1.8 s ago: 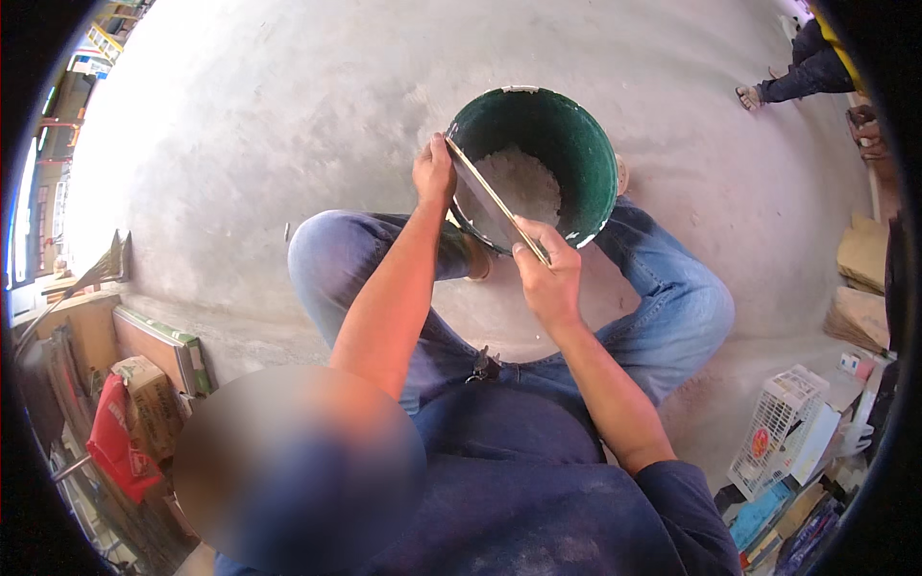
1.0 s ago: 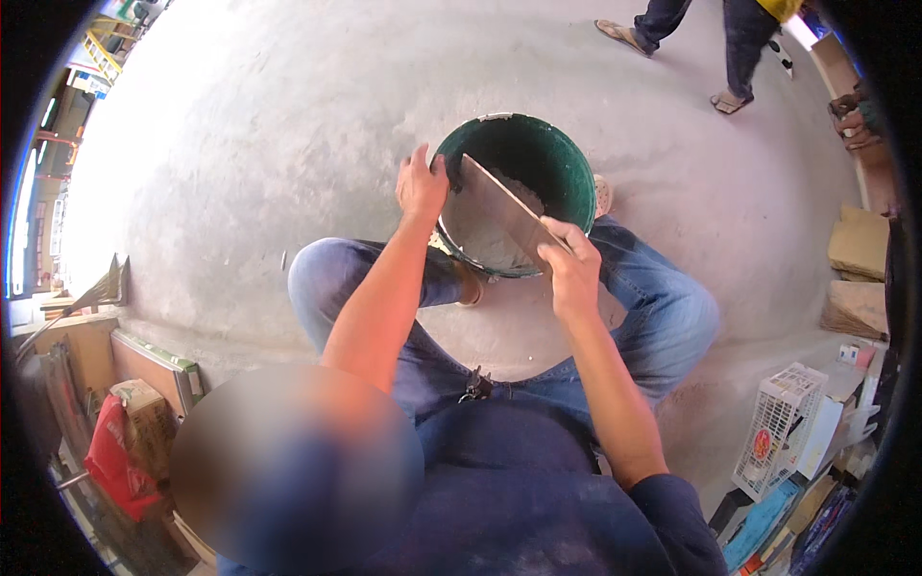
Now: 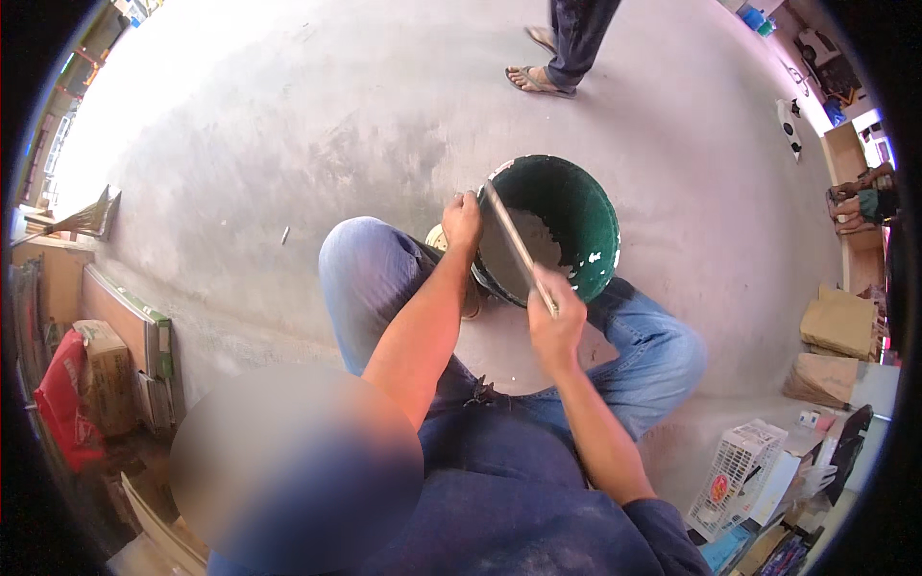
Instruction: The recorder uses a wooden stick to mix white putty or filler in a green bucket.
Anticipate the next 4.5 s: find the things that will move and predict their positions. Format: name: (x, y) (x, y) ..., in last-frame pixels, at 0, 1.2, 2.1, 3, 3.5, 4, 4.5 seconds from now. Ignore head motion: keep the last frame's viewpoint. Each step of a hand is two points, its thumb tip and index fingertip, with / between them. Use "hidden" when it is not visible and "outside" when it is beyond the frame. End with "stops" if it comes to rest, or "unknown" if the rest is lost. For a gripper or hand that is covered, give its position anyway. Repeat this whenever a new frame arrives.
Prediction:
green plastic bucket: (545, 230) (543, 224) (540, 218) (503, 210) (527, 221) (529, 224) (535, 224)
flat wooden stick: (519, 246) (526, 231) (649, 204) (492, 268) (514, 272) (510, 259) (523, 220)
left hand: (466, 191)/(468, 199) (462, 213)/(459, 212) (548, 199)/(534, 207) (411, 217)/(416, 220) (437, 165)/(463, 168) (441, 163)/(467, 169) (450, 164)/(469, 170)
right hand: (540, 286)/(541, 263) (544, 270)/(542, 247) (689, 269)/(687, 232) (525, 297)/(515, 265) (536, 307)/(533, 278) (533, 298)/(528, 271) (534, 273)/(532, 246)

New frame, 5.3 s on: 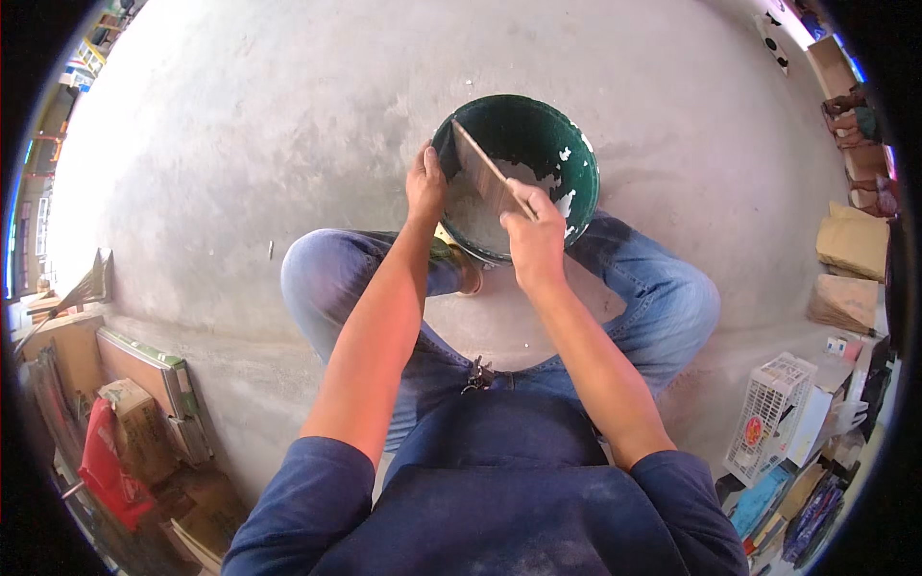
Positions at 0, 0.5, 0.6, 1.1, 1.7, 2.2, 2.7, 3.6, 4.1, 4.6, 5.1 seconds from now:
green plastic bucket: (514, 177) (516, 178) (515, 176) (515, 178) (516, 177) (502, 159) (516, 187) (525, 177) (514, 180) stops
flat wooden stick: (490, 176) (494, 171) (490, 174) (463, 206) (550, 121) (629, 198) (631, 180) (610, 104) (569, 109) (569, 127) (537, 184)
left hand: (432, 146)/(431, 140) (432, 146)/(431, 140) (432, 147)/(431, 141) (440, 170)/(430, 141) (438, 143)/(436, 144) (432, 127)/(428, 125) (440, 197)/(419, 162) (444, 145)/(443, 121) (438, 154)/(435, 127) (446, 140)/(440, 124) (452, 138)/(445, 126)
right hand: (511, 217)/(510, 186) (513, 211)/(511, 182) (513, 214)/(510, 184) (488, 230)/(473, 207) (575, 155)/(565, 126) (660, 239)/(664, 216) (679, 187)/(684, 181) (645, 85)/(650, 85) (619, 94)/(628, 91) (590, 125)/(605, 125) (555, 186)/(551, 171)

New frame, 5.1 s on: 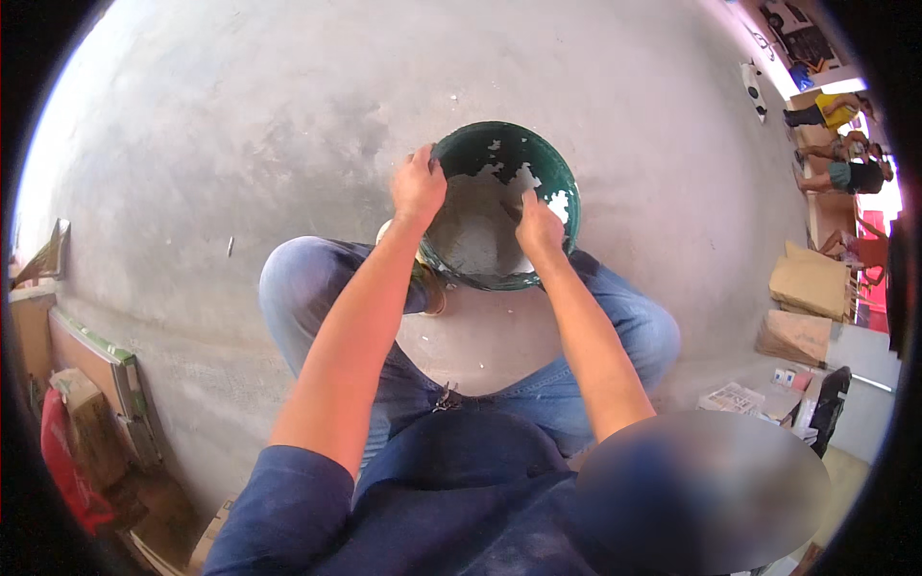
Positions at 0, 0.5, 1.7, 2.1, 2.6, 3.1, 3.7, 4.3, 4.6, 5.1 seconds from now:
flat wooden stick: (514, 213) (507, 236) (471, 222) (473, 243) (471, 223) (473, 241) (468, 223) (452, 208) (491, 214) (486, 223)
left hand: (440, 158)/(433, 144) (428, 159)/(413, 160) (413, 195)/(403, 184) (417, 174)/(402, 175) (419, 147)/(422, 156) (400, 149)/(419, 150) (417, 143)/(428, 150) (407, 145)/(419, 154) stops
right hand: (532, 217)/(530, 202) (524, 242)/(522, 234) (515, 234)/(516, 225) (501, 265)/(494, 246) (492, 244)/(486, 230) (507, 263)/(495, 243) (489, 241)/(483, 226) (473, 204)/(469, 204) (533, 237)/(520, 216) (516, 258)/(507, 234)

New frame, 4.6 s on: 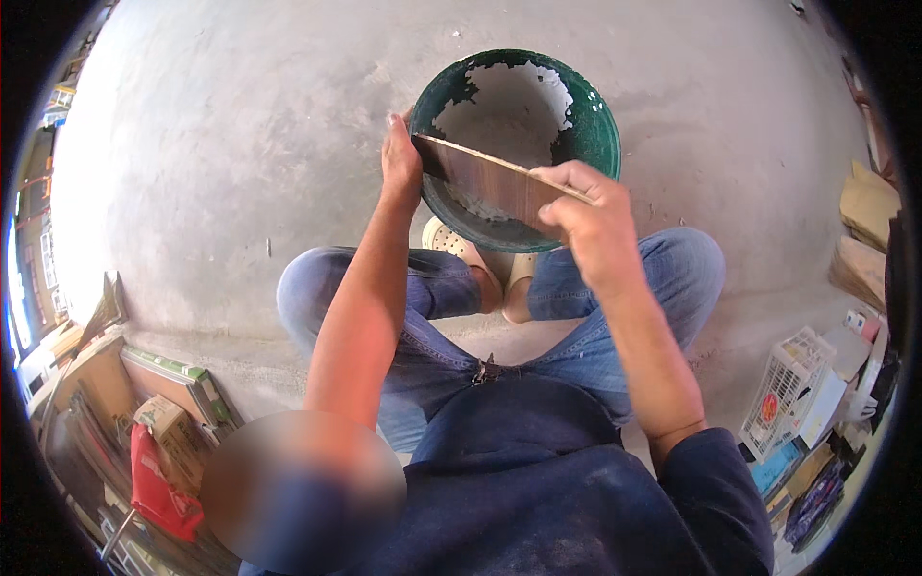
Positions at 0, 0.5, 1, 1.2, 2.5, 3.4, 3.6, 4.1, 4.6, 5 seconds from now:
green plastic bucket: (514, 150) (516, 139) (528, 139) (504, 139) (525, 140) (518, 142) (514, 139) (515, 140) (524, 140) (533, 139)
flat wooden stick: (496, 183) (494, 192) (489, 146) (466, 157) (478, 159) (481, 147) (511, 148) (506, 178) (476, 166) (483, 162)
left hand: (394, 114)/(424, 109) (399, 114)/(424, 108) (418, 110)/(426, 114) (398, 116)/(402, 119) (430, 106)/(436, 108) (412, 112)/(419, 117) (405, 111)/(411, 115) (403, 111)/(410, 115) (416, 105)/(414, 113) (416, 108)/(419, 111)
right hand: (551, 204)/(534, 177) (537, 228)/(524, 199) (517, 156)/(511, 144) (498, 172)/(488, 159) (507, 136)/(505, 137) (506, 126)/(505, 128) (557, 137)/(538, 130) (551, 187)/(534, 174) (497, 164)/(491, 157) (500, 160)/(494, 157)

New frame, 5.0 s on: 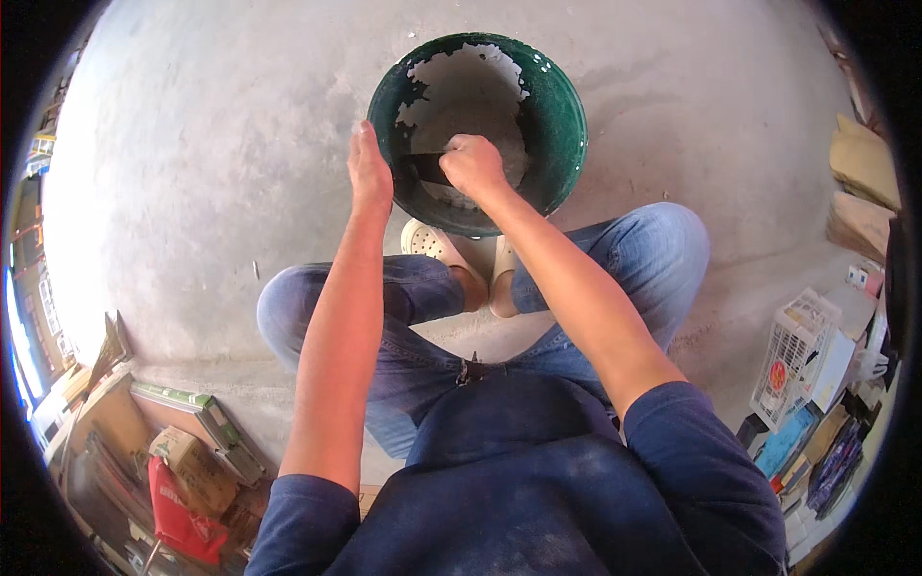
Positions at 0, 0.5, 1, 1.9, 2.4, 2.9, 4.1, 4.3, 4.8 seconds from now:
green plastic bucket: (478, 134) (458, 139) (462, 138) (460, 120) (438, 155) (439, 165) (450, 161) (444, 163) (461, 159)
flat wooden stick: (431, 167) (415, 155) (423, 182) (427, 139) (448, 197) (421, 213) (431, 206) (435, 207) (419, 202)
left hand: (354, 126)/(361, 127) (342, 133)/(351, 135) (340, 134)/(360, 134) (382, 150)/(367, 139) (384, 231)/(362, 216) (327, 159)/(339, 167) (333, 154)/(345, 160) (334, 154)/(348, 161) (341, 150)/(354, 158)
right hand: (447, 162)/(442, 160) (438, 145)/(433, 144) (463, 201)/(453, 182) (463, 138)/(455, 131) (494, 207)/(476, 188) (466, 203)/(459, 205) (452, 191)/(446, 188) (485, 192)/(465, 182) (442, 200)/(438, 194)

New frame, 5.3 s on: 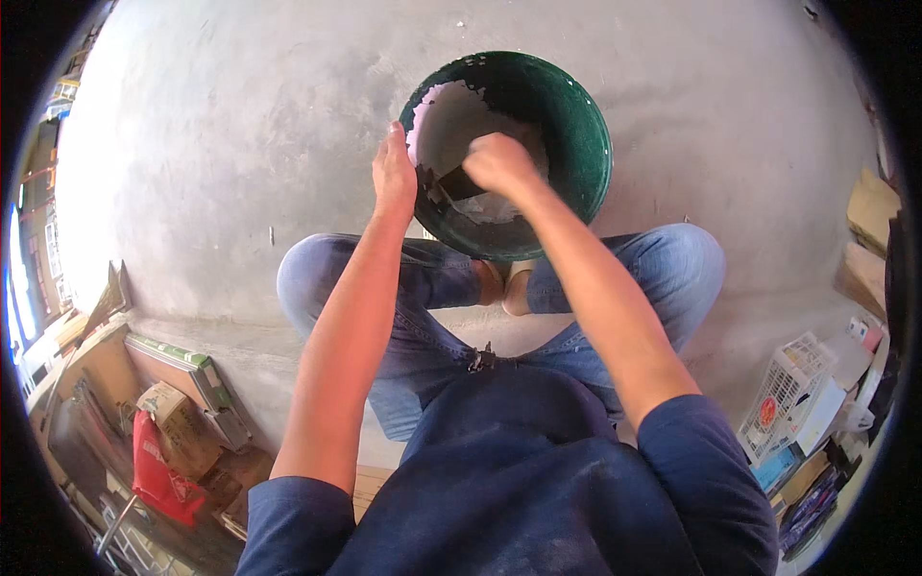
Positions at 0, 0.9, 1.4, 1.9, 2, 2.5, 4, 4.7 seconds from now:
green plastic bucket: (506, 156) (508, 153) (497, 152) (497, 149) (488, 147) (496, 142) (500, 152) (501, 151)
flat wooden stick: (458, 183) (473, 197) (474, 194) (466, 208) (471, 227) (463, 186) (466, 206) (463, 177)
left hand: (395, 124)/(401, 133) (393, 119)/(400, 131) (385, 122)/(395, 133) (376, 123)/(386, 132) (372, 125)/(384, 135) (380, 118)/(393, 131) (388, 107)/(399, 118) (391, 105)/(407, 114)
right hand: (475, 168)/(476, 164) (506, 199)/(498, 190) (522, 211)/(513, 198) (501, 238)/(492, 216) (510, 259)/(501, 239) (506, 225)/(498, 205) (506, 253)/(494, 220) (489, 218)/(483, 185)

